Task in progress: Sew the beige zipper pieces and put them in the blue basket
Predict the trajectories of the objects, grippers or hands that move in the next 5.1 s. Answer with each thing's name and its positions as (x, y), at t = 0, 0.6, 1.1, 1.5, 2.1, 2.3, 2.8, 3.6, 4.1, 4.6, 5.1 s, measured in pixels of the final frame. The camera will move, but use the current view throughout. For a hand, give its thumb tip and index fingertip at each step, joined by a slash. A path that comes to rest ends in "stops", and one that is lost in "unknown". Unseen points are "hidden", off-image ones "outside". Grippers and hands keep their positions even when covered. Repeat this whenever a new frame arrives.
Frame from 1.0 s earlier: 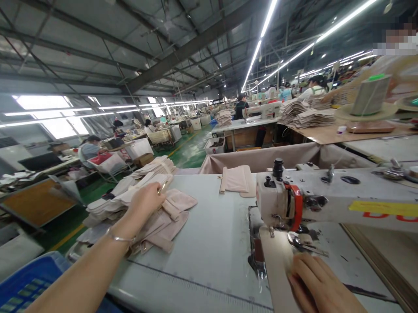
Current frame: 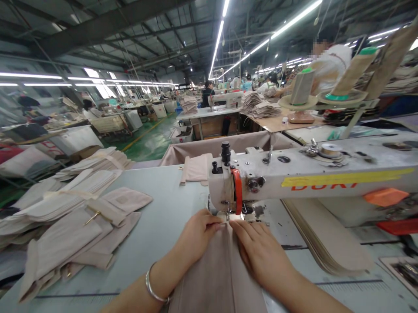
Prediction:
beige zipper panel: (206, 274) (210, 270) (212, 271) (213, 271) (214, 270) (214, 270) (210, 251) (209, 233) (206, 215) (204, 204) (204, 196)
beige rounded fabric strip: (247, 280) (247, 279) (248, 280) (249, 280) (251, 282) (251, 283) (246, 270) (241, 257) (235, 242) (231, 228) (230, 221)
left hand: (218, 225)/(224, 224) (220, 220)/(223, 221) (224, 220)/(225, 223) (224, 217)/(225, 220) (224, 218)/(227, 222) (224, 222)/(229, 223) (228, 283)/(236, 279) (230, 272)/(239, 267) (228, 248)/(235, 246) (224, 227)/(232, 229) (222, 219)/(229, 222)

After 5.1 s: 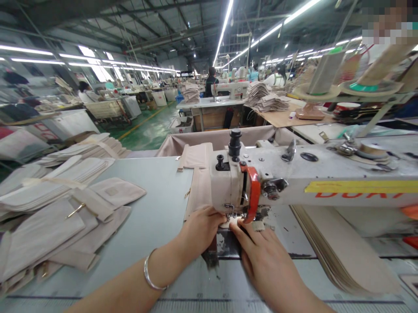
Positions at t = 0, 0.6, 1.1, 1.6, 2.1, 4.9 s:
right hand: (246, 245)/(232, 225) (246, 244)/(231, 224) (258, 254)/(243, 242) unknown

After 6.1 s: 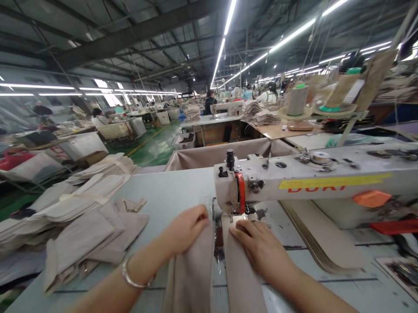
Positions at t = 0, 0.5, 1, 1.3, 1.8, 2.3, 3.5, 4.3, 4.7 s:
beige zipper panel: (193, 265) (216, 261) (218, 259) (221, 258) (220, 260) (215, 245) (215, 225) (211, 208) (210, 198)
beige rounded fabric strip: (240, 268) (249, 274) (250, 274) (251, 275) (251, 275) (249, 264) (242, 251) (237, 233) (233, 224)
left hand: (205, 216)/(205, 221) (227, 221)/(228, 224) (227, 218)/(229, 220) (230, 238)/(238, 231) (230, 238)/(237, 230) unknown

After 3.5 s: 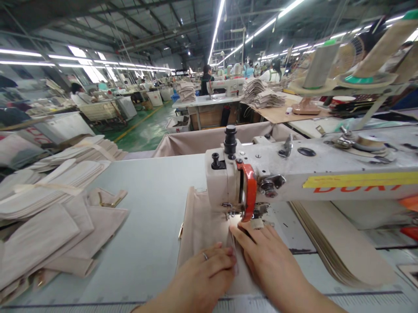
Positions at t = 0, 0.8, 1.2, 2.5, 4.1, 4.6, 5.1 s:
beige zipper panel: (206, 230) (202, 206) (202, 194) hidden hidden hidden hidden
beige rounded fabric strip: (240, 256) (233, 234) (228, 223) hidden hidden hidden hidden
beige zipper panel: (37, 239) (37, 239) (37, 239) (37, 239) (37, 239) (112, 249) (190, 260)
beige rounded fabric strip: (343, 241) (343, 241) (343, 241) (337, 231) hidden (234, 266) (237, 276)
left hand: (231, 282)/(240, 277) (227, 239)/(231, 241) (220, 225)/(230, 223) unknown
right hand: (246, 243)/(232, 228) (244, 241)/(231, 227) (246, 240)/(230, 223) (334, 234)/(345, 217) unknown

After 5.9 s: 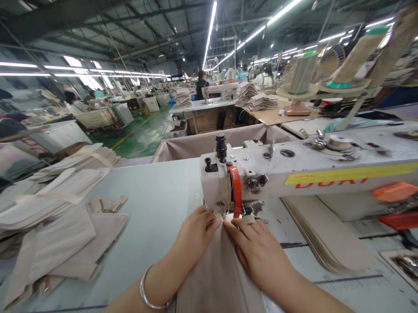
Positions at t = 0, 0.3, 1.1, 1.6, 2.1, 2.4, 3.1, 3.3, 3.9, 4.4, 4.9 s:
beige zipper panel: (209, 274) (208, 272) (211, 273) (209, 273) (205, 254) (204, 244) (204, 232) (203, 226) (200, 209) (197, 198) (199, 194)
beige rounded fabric strip: (247, 282) (246, 281) (248, 281) (246, 280) (245, 273) (244, 268) (241, 260) (238, 252) (230, 236) (227, 223) (227, 222)
left hand: (218, 221)/(222, 221) (220, 222)/(224, 224) (221, 229)/(229, 227) (219, 232)/(230, 229) (230, 299)/(234, 283) (229, 294)/(235, 285) (229, 283)/(236, 281) (224, 274)/(236, 268) (221, 239)/(231, 238) (216, 224)/(227, 222) (216, 221)/(227, 220)

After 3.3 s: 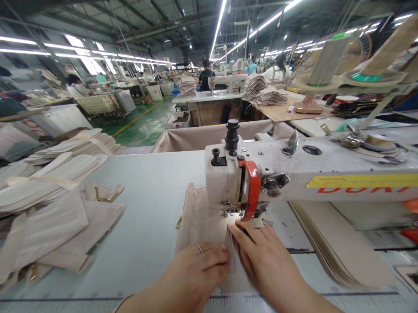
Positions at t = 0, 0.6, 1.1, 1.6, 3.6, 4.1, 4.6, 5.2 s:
beige zipper panel: (204, 226) (202, 206) (198, 193) (197, 190) hidden hidden hidden hidden
beige rounded fabric strip: (239, 254) (231, 236) (228, 221) (228, 220) hidden hidden hidden hidden
beige zipper panel: (44, 230) (44, 230) (44, 230) (44, 230) (44, 230) (44, 230) outside (186, 264)
beige rounded fabric strip: (344, 241) (344, 241) (344, 241) (344, 241) (235, 266) hidden hidden (234, 275)
left hand: (224, 277)/(236, 272) (221, 238)/(231, 237) (217, 222)/(228, 220) (216, 218)/(228, 218) (219, 243)/(226, 222) (169, 229)/(185, 214) (52, 239)/(67, 205) (203, 214)/(204, 210)

